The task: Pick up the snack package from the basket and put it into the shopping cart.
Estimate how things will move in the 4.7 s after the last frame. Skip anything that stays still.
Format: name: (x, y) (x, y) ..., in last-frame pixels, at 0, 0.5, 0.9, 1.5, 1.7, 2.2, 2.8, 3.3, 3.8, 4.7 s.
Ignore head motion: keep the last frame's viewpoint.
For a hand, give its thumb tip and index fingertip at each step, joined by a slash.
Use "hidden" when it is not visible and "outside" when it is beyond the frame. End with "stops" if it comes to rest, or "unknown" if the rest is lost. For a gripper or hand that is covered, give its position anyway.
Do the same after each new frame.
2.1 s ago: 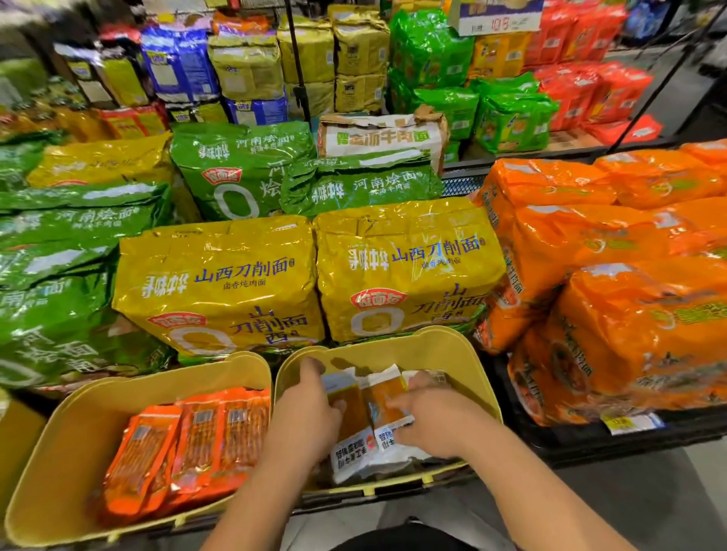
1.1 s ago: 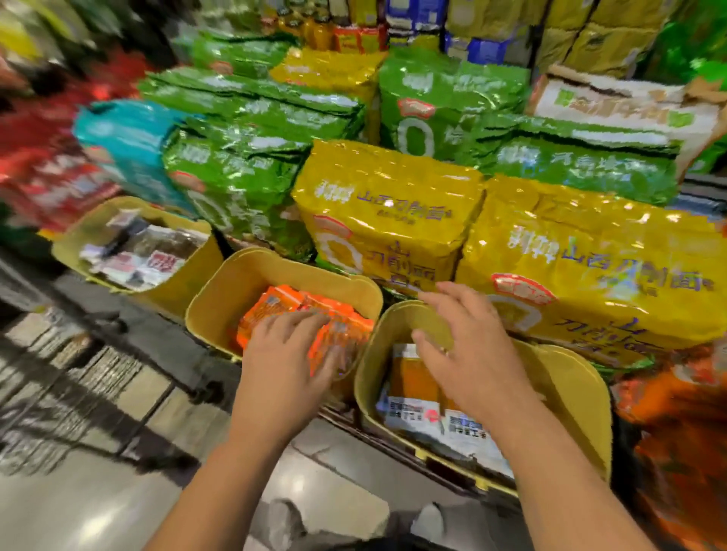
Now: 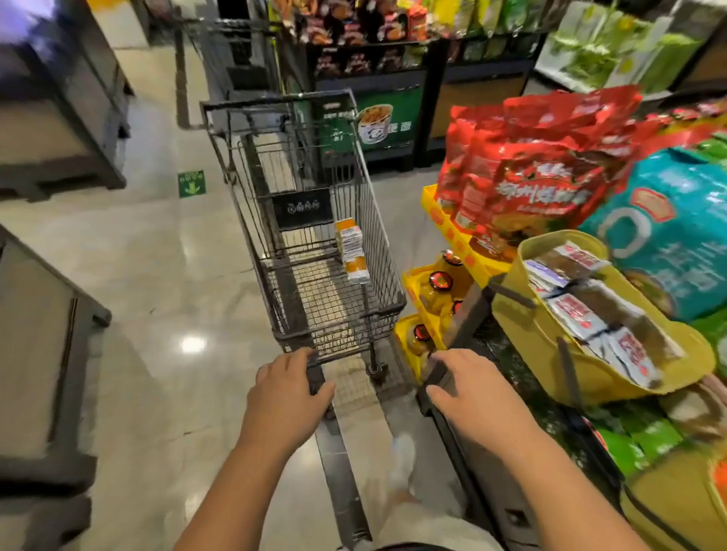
small bunch of orange-and-white snack packets: (357, 269) (357, 269) (357, 269) (357, 269) (357, 269) (357, 269) (356, 266) (331, 285) (313, 298) (313, 300)
left hand: (332, 376)/(310, 342) (293, 274)/(277, 257) (288, 241)/(274, 232) (289, 233)/(285, 226) (309, 242)/(301, 236) (350, 267)/(340, 275) (367, 260)/(356, 273) (336, 284)/(326, 289) (313, 297)/(309, 303) (298, 302)/(312, 298)
right hand: (426, 384)/(431, 348) (358, 269)/(369, 249) (350, 241)/(351, 229) (356, 229)/(374, 209) (365, 232)/(376, 223) (367, 234)/(366, 225) (368, 230)/(367, 221) (372, 233)/(372, 231) (333, 235)/(340, 229) (343, 221)/(343, 230)

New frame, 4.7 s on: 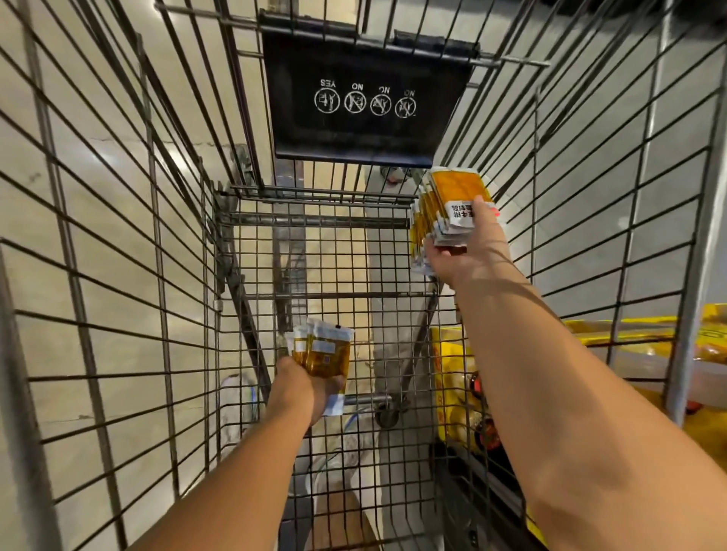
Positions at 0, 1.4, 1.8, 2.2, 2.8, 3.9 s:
small bunch of orange-and-white snack packets: (323, 360) (337, 378) outside hidden hidden hidden
thick bunch of orange-and-white snack packets: (457, 202) (440, 285) (581, 525) hidden hidden hidden
left hand: (288, 361)/(321, 358) (363, 399)/(333, 377) outside/(388, 511) unknown
right hand: (468, 195)/(452, 210) (472, 301)/(464, 296) unknown

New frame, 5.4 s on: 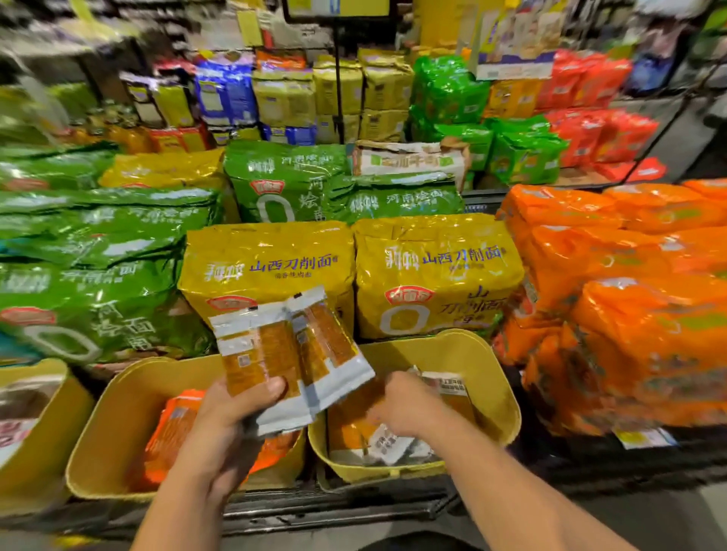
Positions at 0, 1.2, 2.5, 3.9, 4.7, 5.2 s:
small bunch of orange-and-white snack packets: (290, 361) (372, 380) (310, 349) (364, 370) (362, 382) (374, 404)
thick bunch of orange-and-white snack packets: (366, 421) hidden (357, 396) (357, 396) (357, 396) hidden
left hand: (281, 392)/(291, 361) (372, 385)/(353, 355) (314, 345)/(304, 329) (365, 360)/(358, 345) (373, 383)/(365, 367) (352, 402)/(339, 337)
right hand: (368, 415)/(388, 406) (377, 367)/(373, 354) (409, 365)/(406, 344) (388, 345)/(376, 351) (401, 391)/(411, 374) (434, 379)/(435, 340)

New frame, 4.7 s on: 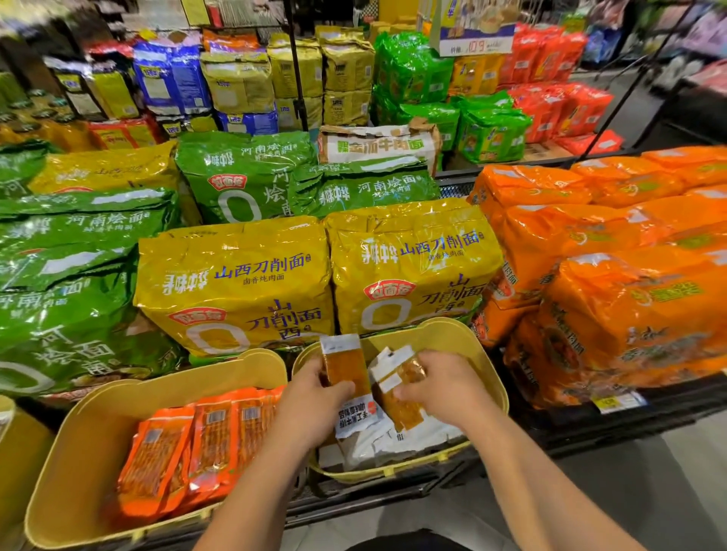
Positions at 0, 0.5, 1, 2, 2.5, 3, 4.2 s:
small bunch of orange-and-white snack packets: (349, 384) (363, 404) (360, 396) hidden hidden hidden hidden
left hand: (360, 385)/(351, 368) (340, 404)/(321, 338) (369, 413)/(366, 384) (163, 532)/(95, 540) outside unknown
right hand: (389, 389)/(398, 370) (422, 372)/(420, 331) (417, 385)/(412, 381) (279, 445)/(254, 395) outside outside outside

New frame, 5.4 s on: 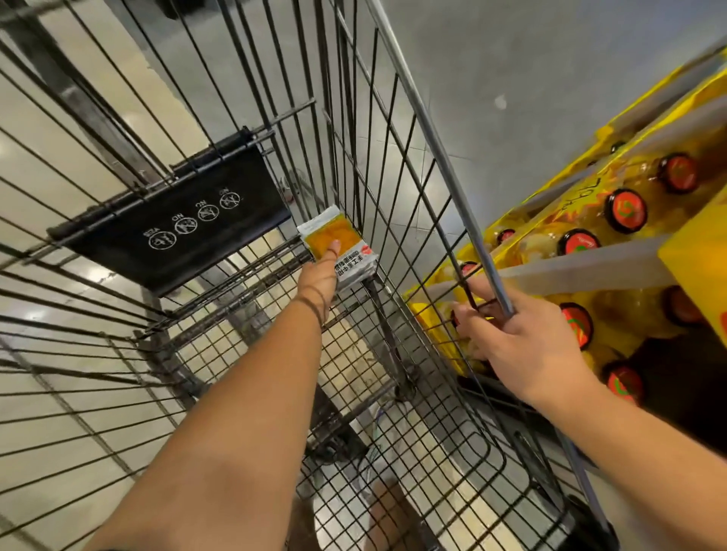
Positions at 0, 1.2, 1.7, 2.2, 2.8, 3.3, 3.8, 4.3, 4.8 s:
bunch of orange-and-white snack packets: (337, 244) (256, 339) (243, 346) (259, 366) outside hidden hidden hidden hidden
thin bunch of orange-and-white snack packets: hidden (319, 272) (334, 254) (332, 264) hidden hidden hidden hidden hidden
left hand: (336, 240)/(342, 264) (276, 337)/(235, 345) (261, 341)/(225, 356) (281, 359)/(247, 367) unknown
right hand: (455, 303)/(458, 283) (367, 345)/(361, 319) (342, 258)/(338, 260) (339, 266)/(337, 266) unknown

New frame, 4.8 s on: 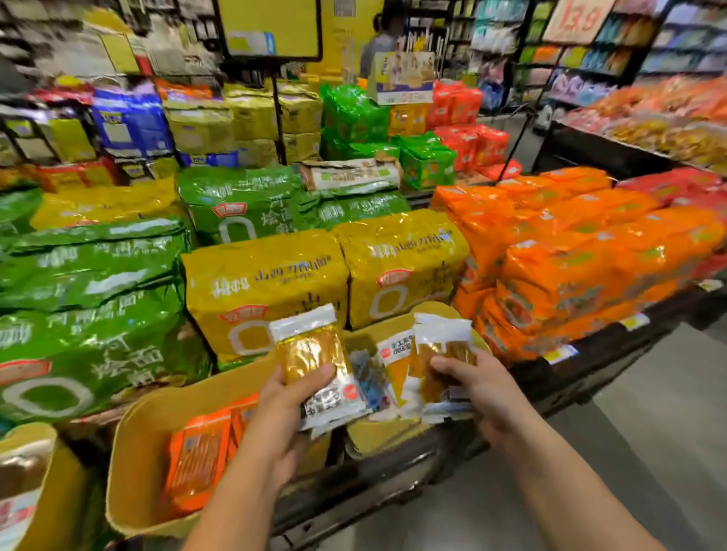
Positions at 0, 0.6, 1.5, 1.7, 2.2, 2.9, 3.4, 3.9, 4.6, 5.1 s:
bunch of orange-and-white snack packets: (317, 367) (323, 332) (351, 352) (351, 347) (335, 344) (381, 323) (383, 343) (374, 350) (316, 347) (367, 360)
thin bunch of orange-and-white snack packets: (433, 366) (411, 340) (407, 339) (404, 346) (415, 341) (436, 329) (436, 329) (436, 329) (436, 329) hidden
left hand: (347, 374)/(325, 350) (350, 332)/(321, 324) (382, 354)/(349, 354) (372, 351)/(353, 345) (360, 348)/(340, 336) (386, 303)/(364, 322) (390, 342)/(371, 337) (375, 353)/(346, 330) (342, 344)/(319, 328) (360, 359)/(360, 343)
right hand: (431, 360)/(431, 350) (409, 335)/(401, 336) (397, 338)/(391, 336) (391, 346)/(385, 343) (409, 346)/(411, 332) (404, 305)/(385, 322) (403, 332)/(388, 328) (398, 337)/(391, 323) (386, 361)/(386, 357) (436, 335)/(423, 318)

